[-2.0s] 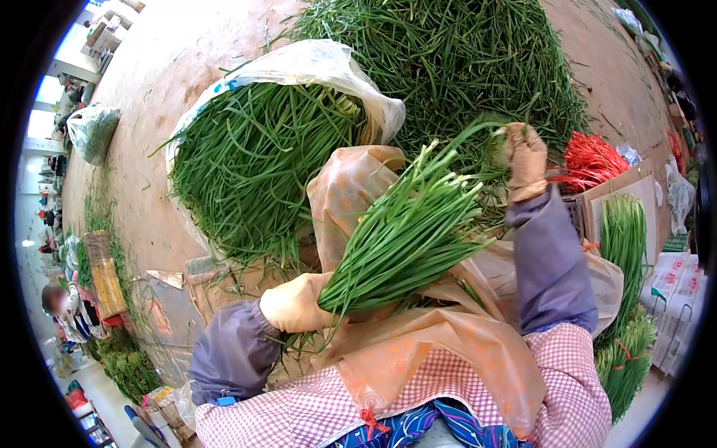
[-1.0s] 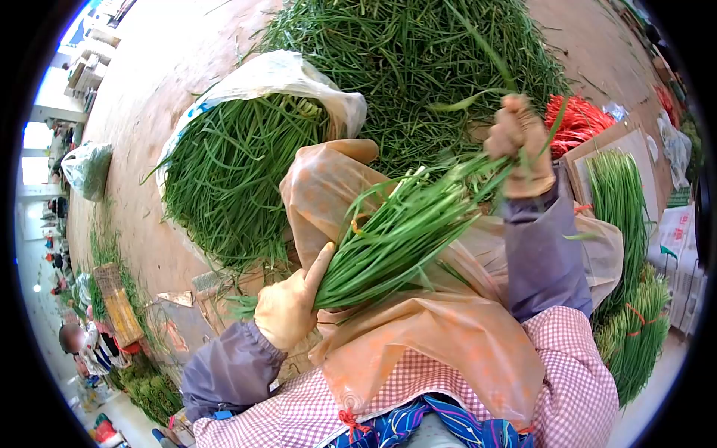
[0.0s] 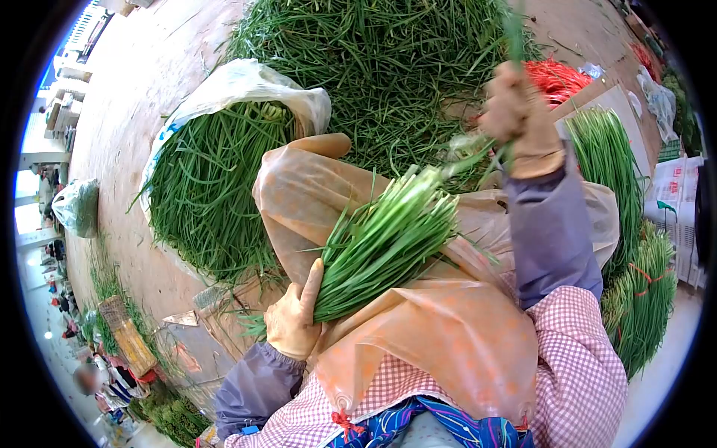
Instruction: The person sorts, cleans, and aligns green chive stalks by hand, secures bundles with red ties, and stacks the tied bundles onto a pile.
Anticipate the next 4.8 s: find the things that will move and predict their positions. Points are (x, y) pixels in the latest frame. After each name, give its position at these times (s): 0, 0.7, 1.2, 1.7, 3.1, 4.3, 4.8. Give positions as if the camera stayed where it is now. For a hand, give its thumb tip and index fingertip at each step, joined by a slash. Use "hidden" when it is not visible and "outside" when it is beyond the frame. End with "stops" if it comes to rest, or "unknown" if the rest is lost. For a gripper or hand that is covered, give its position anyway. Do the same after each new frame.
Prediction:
bunch of green chives: (381, 244) (339, 225) (313, 194) (311, 194) (340, 208) stops
left hand: (316, 313)/(314, 260) (271, 279)/(249, 233) (285, 264)/(259, 228) (287, 268)/(269, 227) (284, 276)/(289, 228) stops
right hand: (518, 61)/(515, 87) (432, 159)/(426, 167) (393, 184)/(396, 160) (362, 162)/(352, 163) (430, 56)/(420, 59) (359, 167)/(361, 156) (417, 119)/(418, 114)

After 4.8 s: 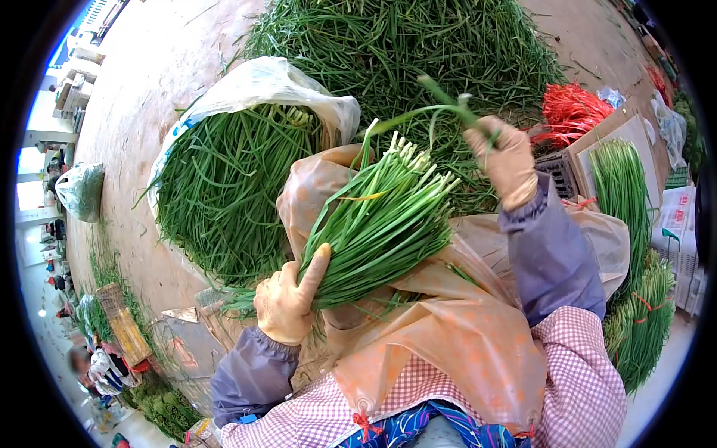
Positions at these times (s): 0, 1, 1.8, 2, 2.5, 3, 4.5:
bunch of green chives: (375, 230) (372, 228) (365, 246) (369, 248) (381, 236) (378, 225) (439, 265)
left hand: (308, 295)/(324, 247) (305, 294)/(324, 249) (301, 296)/(322, 248) (302, 293)/(321, 244) (309, 292)/(321, 246) (306, 277)/(309, 227) (448, 274)/(434, 205)
right hand: (458, 144)/(458, 139) (406, 158)/(408, 149) (366, 196)/(364, 190) (374, 193)/(365, 180) (465, 127)/(462, 125) (429, 153)/(415, 159) (481, 172)/(417, 175)

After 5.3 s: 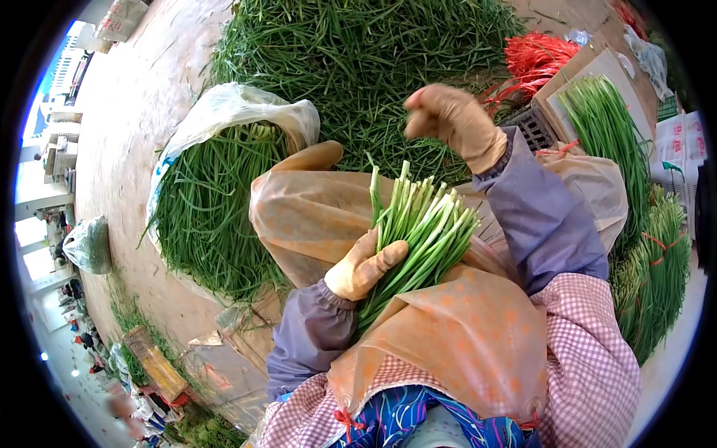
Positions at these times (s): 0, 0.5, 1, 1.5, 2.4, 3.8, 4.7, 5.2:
bunch of green chives: (412, 244) (414, 251) (407, 245) (420, 248) (408, 246) (454, 173) (411, 143) (409, 138)
left hand: (403, 245)/(416, 216) (392, 242)/(414, 219) (389, 249)/(410, 211) (423, 269)/(428, 217) (389, 239)/(409, 206) (394, 277)/(406, 262) (420, 233)/(444, 211) (428, 238)/(432, 213)
right hand: (419, 105)/(405, 109) (397, 132)/(389, 140) (496, 165)/(448, 165) (476, 88)/(424, 85) (491, 209)/(454, 180) (543, 48)/(532, 33) (388, 302)/(364, 304) (442, 273)/(411, 274)

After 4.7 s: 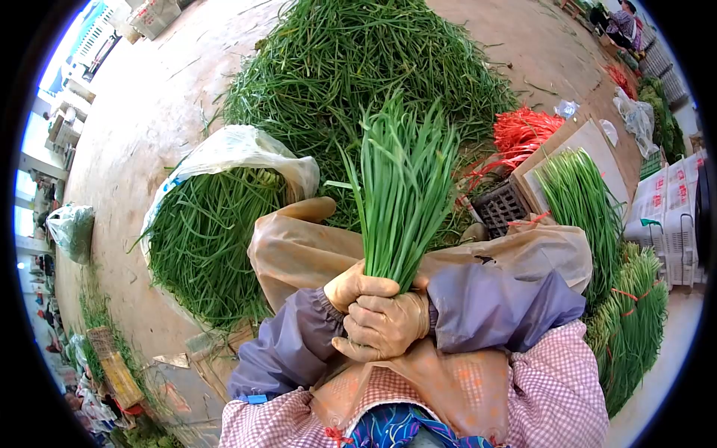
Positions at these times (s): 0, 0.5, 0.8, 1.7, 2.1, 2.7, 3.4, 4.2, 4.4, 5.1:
bunch of green chives: (398, 213) (396, 208) (409, 211) (406, 209) (417, 209) (421, 206) (432, 215) (489, 234) (564, 215) (592, 198)
left hand: (397, 285)/(418, 270) (403, 291)/(409, 271) (413, 302)/(418, 282) (406, 299)/(411, 283) (414, 309)/(419, 293) (410, 308)/(417, 290) (423, 305)/(429, 288) (479, 309)/(484, 296) (533, 166)/(545, 192) (572, 192)/(549, 197)
right hand: (364, 340)/(344, 339) (412, 319)/(387, 315) (443, 167)/(442, 154) (471, 205)/(469, 220) (490, 150)/(486, 138) (495, 103)/(492, 105) (474, 191)/(472, 180) (447, 280)/(424, 253) (599, 212)/(594, 175) (580, 219)/(609, 183)

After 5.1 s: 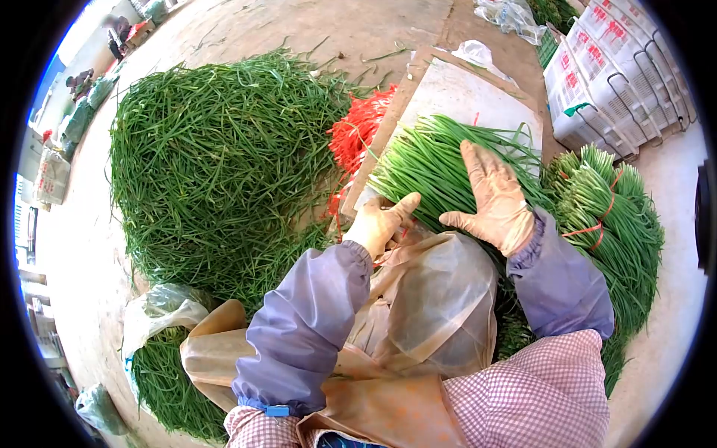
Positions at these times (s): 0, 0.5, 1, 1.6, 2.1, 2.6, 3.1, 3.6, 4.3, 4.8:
bunch of green chives: (448, 185) (469, 175) (450, 186) (437, 176) (430, 178) (426, 174) (426, 183) (452, 181) (452, 181) (468, 195)
red plastic tie: (399, 239) (399, 239) (399, 239) (399, 239) (399, 239) (399, 239) (399, 239) (413, 251) (403, 231) (468, 164)
left hand: (415, 196)/(399, 209) (411, 194)/(397, 207) (419, 186)/(405, 206) (410, 147)/(399, 135) (352, 123)/(351, 128) (411, 146)/(401, 138) (362, 206)/(367, 199) (393, 241)/(407, 229) (401, 243)/(399, 238) (463, 182)/(456, 179)
right hand: (443, 222)/(467, 144) (483, 119)/(488, 114) (461, 160)/(471, 176) (457, 166)/(467, 149) (456, 167)/(468, 147) (455, 167)/(466, 147) (455, 166)/(466, 147) (481, 137)/(484, 145) (459, 139)/(459, 137) (459, 155)/(454, 152)

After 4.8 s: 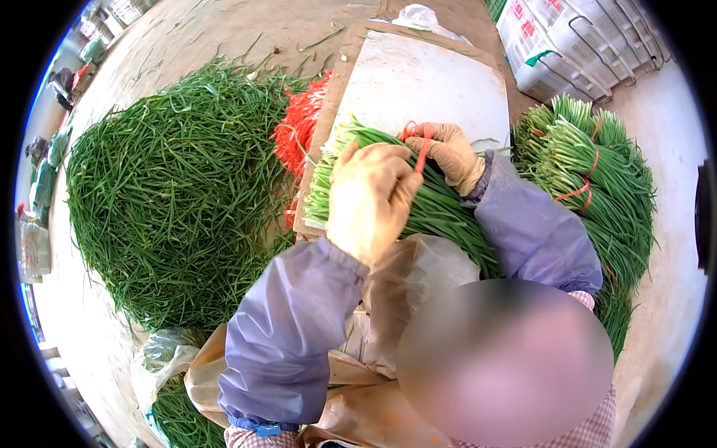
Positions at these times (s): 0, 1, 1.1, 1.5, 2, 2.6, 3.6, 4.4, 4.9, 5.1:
bunch of green chives: (423, 196) (428, 195) (429, 197) (418, 196) (412, 142) (430, 135) (413, 129) (443, 151) (457, 161) (457, 155)
red plastic tie: (422, 148) (412, 147) (409, 146) (399, 170) (383, 170) (404, 191) hidden (401, 185) (426, 220) (412, 219)
left hand: (415, 179)/(407, 176) (405, 161)/(395, 162) (405, 160)/(395, 163) (414, 201)/(398, 129) (390, 191)/(364, 124) (403, 188)/(383, 109) (402, 216)/(364, 131) (379, 197)/(369, 145) (379, 204)/(383, 140) (375, 202)/(373, 141)
right hand: (409, 141)/(403, 138) (414, 144)/(401, 145) (407, 146)/(398, 147) (412, 127)/(413, 123) (405, 173)/(405, 194) (391, 210)/(392, 209) (387, 199)/(381, 184) (422, 206)/(421, 239) (441, 242)/(437, 268) (430, 240)/(430, 270)

